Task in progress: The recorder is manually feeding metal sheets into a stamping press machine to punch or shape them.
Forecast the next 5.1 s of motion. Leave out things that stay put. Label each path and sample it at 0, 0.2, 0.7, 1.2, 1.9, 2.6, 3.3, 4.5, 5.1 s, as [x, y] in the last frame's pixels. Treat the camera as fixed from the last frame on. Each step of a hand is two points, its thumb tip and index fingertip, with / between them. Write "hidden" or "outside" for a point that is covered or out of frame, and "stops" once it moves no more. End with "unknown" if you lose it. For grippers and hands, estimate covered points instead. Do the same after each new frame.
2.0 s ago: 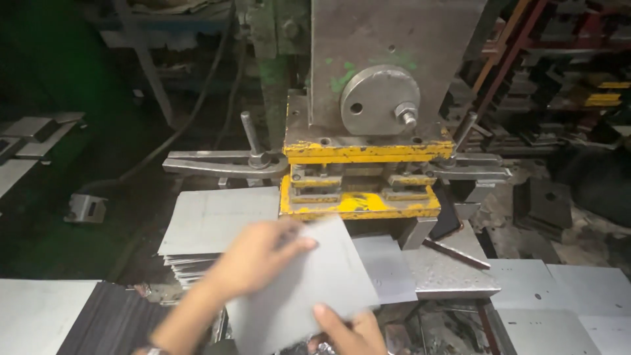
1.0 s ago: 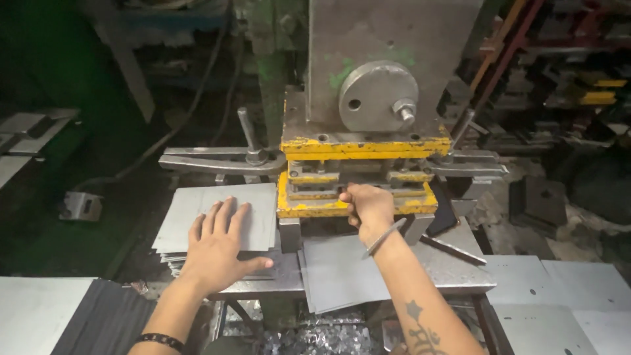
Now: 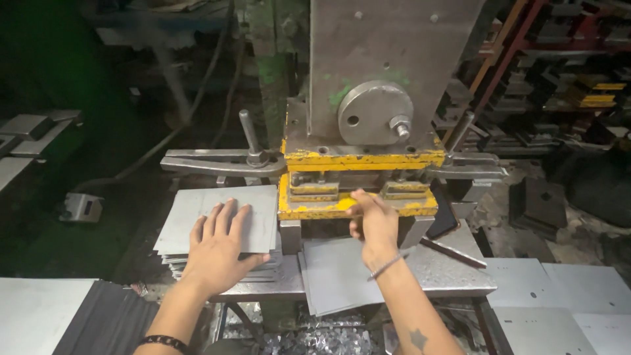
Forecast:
grey metal sheet: hidden hidden [362, 221] [342, 276] [342, 276] [342, 276] [342, 276] hidden hidden
grey metal sheet: [219, 216] [219, 216] [219, 216] [236, 226] [353, 203] [355, 188] hidden [356, 259] [337, 280]
grey metal sheet: hidden hidden hidden hidden [222, 216] [222, 216] [222, 216] [222, 216] [304, 281]
left hand: [267, 259]/[245, 202] [266, 259]/[245, 203] [264, 257]/[246, 203] [234, 193]/[205, 202] [242, 228]/[221, 202] [240, 229]/[218, 204] [240, 228]/[218, 202] [235, 268]/[223, 211] [293, 232]/[279, 223]
right hand: [357, 195]/[352, 196] [358, 185]/[362, 192] [377, 239]/[371, 254] [331, 303]/[321, 300] [361, 212]/[356, 217] [350, 188]/[350, 191] [355, 187]/[348, 195] [373, 292]/[371, 305] [318, 300]/[310, 290]

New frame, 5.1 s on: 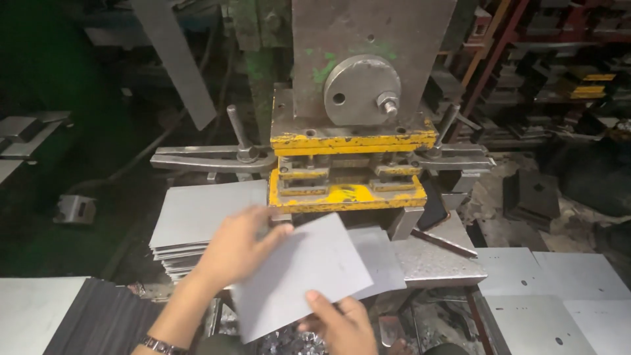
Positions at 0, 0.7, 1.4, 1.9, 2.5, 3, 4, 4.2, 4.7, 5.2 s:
grey metal sheet: [301, 276] [345, 188] [347, 184] [346, 185] [345, 187] [352, 267] [336, 272] stops
grey metal sheet: [209, 212] [209, 212] [209, 212] [209, 212] [209, 212] [219, 219] [345, 189] [345, 181] hidden hidden
left hand: [287, 227]/[273, 219] [250, 227]/[224, 199] [249, 227]/[223, 200] [249, 226]/[222, 199] [252, 230]/[222, 198] [216, 212]/[192, 206] [246, 226]/[226, 200] stops
right hand: [314, 294]/[307, 285] [346, 195]/[340, 196] [351, 183]/[346, 186] [351, 186]/[346, 187] [352, 186]/[355, 192] [361, 297]/[358, 312] [347, 200]/[343, 202] [345, 180]/[344, 185] [351, 181]/[348, 182] [350, 191]/[349, 191]

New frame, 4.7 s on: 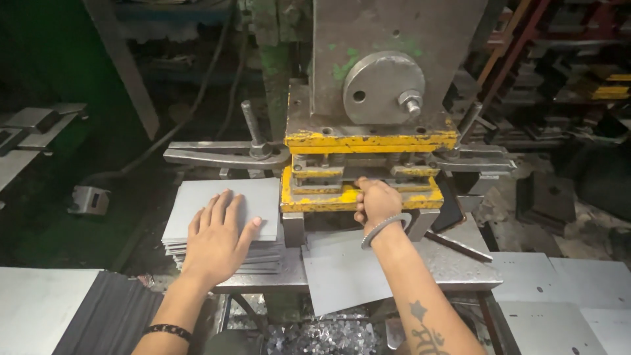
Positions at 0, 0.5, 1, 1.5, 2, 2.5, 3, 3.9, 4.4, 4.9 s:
grey metal sheet: hidden hidden hidden [359, 269] [363, 268] [341, 282] stops
grey metal sheet: [224, 208] [224, 208] [224, 208] [223, 210] [221, 212] [217, 223] [213, 208] [355, 246] [358, 184] hidden
left hand: [255, 224]/[235, 197] [254, 223]/[233, 197] [256, 224]/[234, 197] [216, 233]/[220, 211] [253, 253]/[234, 198] [226, 262]/[232, 221] [248, 278]/[234, 217] [250, 214]/[233, 197] [249, 224]/[227, 197] [247, 225]/[227, 197]
right hand: [362, 181]/[359, 182] [361, 191]/[360, 191] [362, 176]/[362, 181] [373, 296]/[367, 305] [350, 294]/[344, 304] [336, 315]/[326, 325] [328, 311]/[318, 319] [365, 268]/[359, 268] [357, 193]/[351, 193] [355, 182]/[349, 185]

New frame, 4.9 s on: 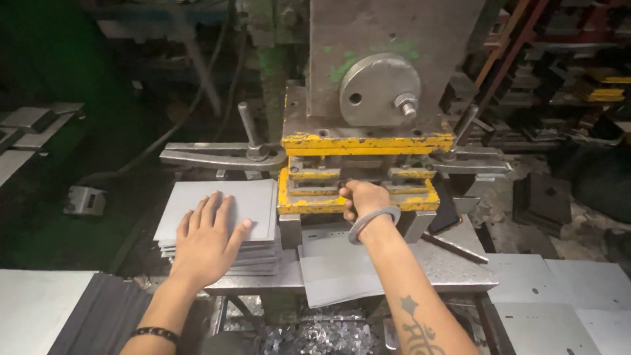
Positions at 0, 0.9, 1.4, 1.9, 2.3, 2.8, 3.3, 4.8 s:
grey metal sheet: hidden hidden [358, 194] [343, 269] stops
grey metal sheet: [218, 210] [218, 210] [218, 210] [241, 232] [344, 262] [352, 188] hidden [357, 221]
left hand: [245, 225]/[225, 197] [244, 226]/[224, 199] [251, 250]/[227, 198] [234, 202]/[207, 197] [281, 216]/[259, 185] [254, 225]/[230, 196] [254, 227]/[229, 198] [249, 269]/[230, 209]
right hand: [352, 181]/[347, 185] [357, 179]/[356, 182] [366, 200]/[364, 207] [355, 299]/[353, 311] [350, 276]/[352, 263] [357, 200]/[348, 203] [355, 183]/[349, 186] [365, 249]/[361, 259]

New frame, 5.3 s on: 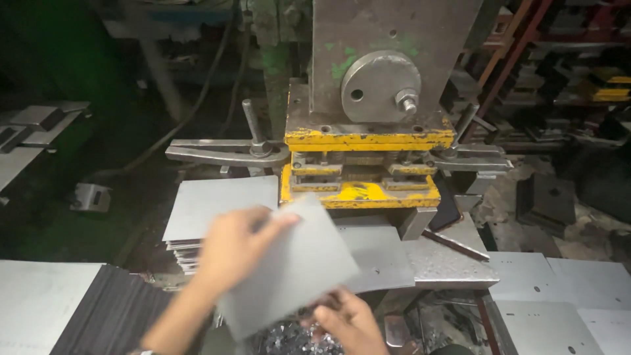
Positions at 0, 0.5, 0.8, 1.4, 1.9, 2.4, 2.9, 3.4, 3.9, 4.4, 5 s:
grey metal sheet: [288, 268] [359, 203] [358, 187] hidden hidden hidden [362, 235] [342, 267] stops
grey metal sheet: [217, 202] [217, 202] [217, 202] [217, 202] [217, 202] [217, 202] [217, 202] [246, 227] [332, 247] [344, 270] [356, 192]
left hand: [290, 221]/[271, 226] [246, 222]/[222, 197] [244, 223]/[221, 197] [242, 224]/[219, 198] [243, 223]/[219, 197] [241, 224]/[218, 198] [252, 248]/[223, 204] [224, 196]/[209, 198] [316, 241]/[312, 232] [249, 202]/[236, 187] [252, 211]/[236, 187]
right hand: [324, 302]/[316, 294] [376, 205]/[373, 203] [356, 195]/[349, 197] [357, 184]/[354, 186] [357, 185]/[353, 187] [353, 177]/[360, 184] [366, 269]/[364, 273] [335, 285]/[330, 286] [323, 279]/[324, 257] [364, 285]/[367, 276] [361, 200]/[364, 202]

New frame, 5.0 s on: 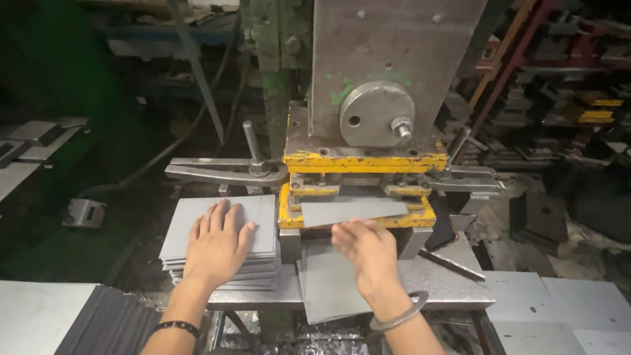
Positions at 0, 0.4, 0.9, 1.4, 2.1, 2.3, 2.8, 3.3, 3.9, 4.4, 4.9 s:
grey metal sheet: [353, 210] hidden hidden hidden [363, 267] [353, 281] [345, 283] [335, 285] stops
grey metal sheet: [220, 225] [220, 225] [220, 225] [220, 225] [208, 252] [232, 222] [354, 268] [352, 206] hidden hidden hidden
left hand: [249, 228]/[234, 204] [250, 230]/[234, 207] [250, 230]/[234, 206] [248, 229]/[232, 205] [206, 283]/[226, 246] [223, 226]/[206, 222] [280, 221]/[274, 217] [255, 235]/[235, 208] stops
right hand: [357, 218]/[361, 220] [345, 204]/[344, 208] [352, 200]/[353, 211] [360, 196]/[360, 198] [373, 301]/[364, 309] [361, 309]/[355, 326] [362, 281]/[353, 274] [353, 217]/[348, 219] [356, 197]/[350, 205] [354, 202]/[348, 207] [355, 198]/[355, 201]

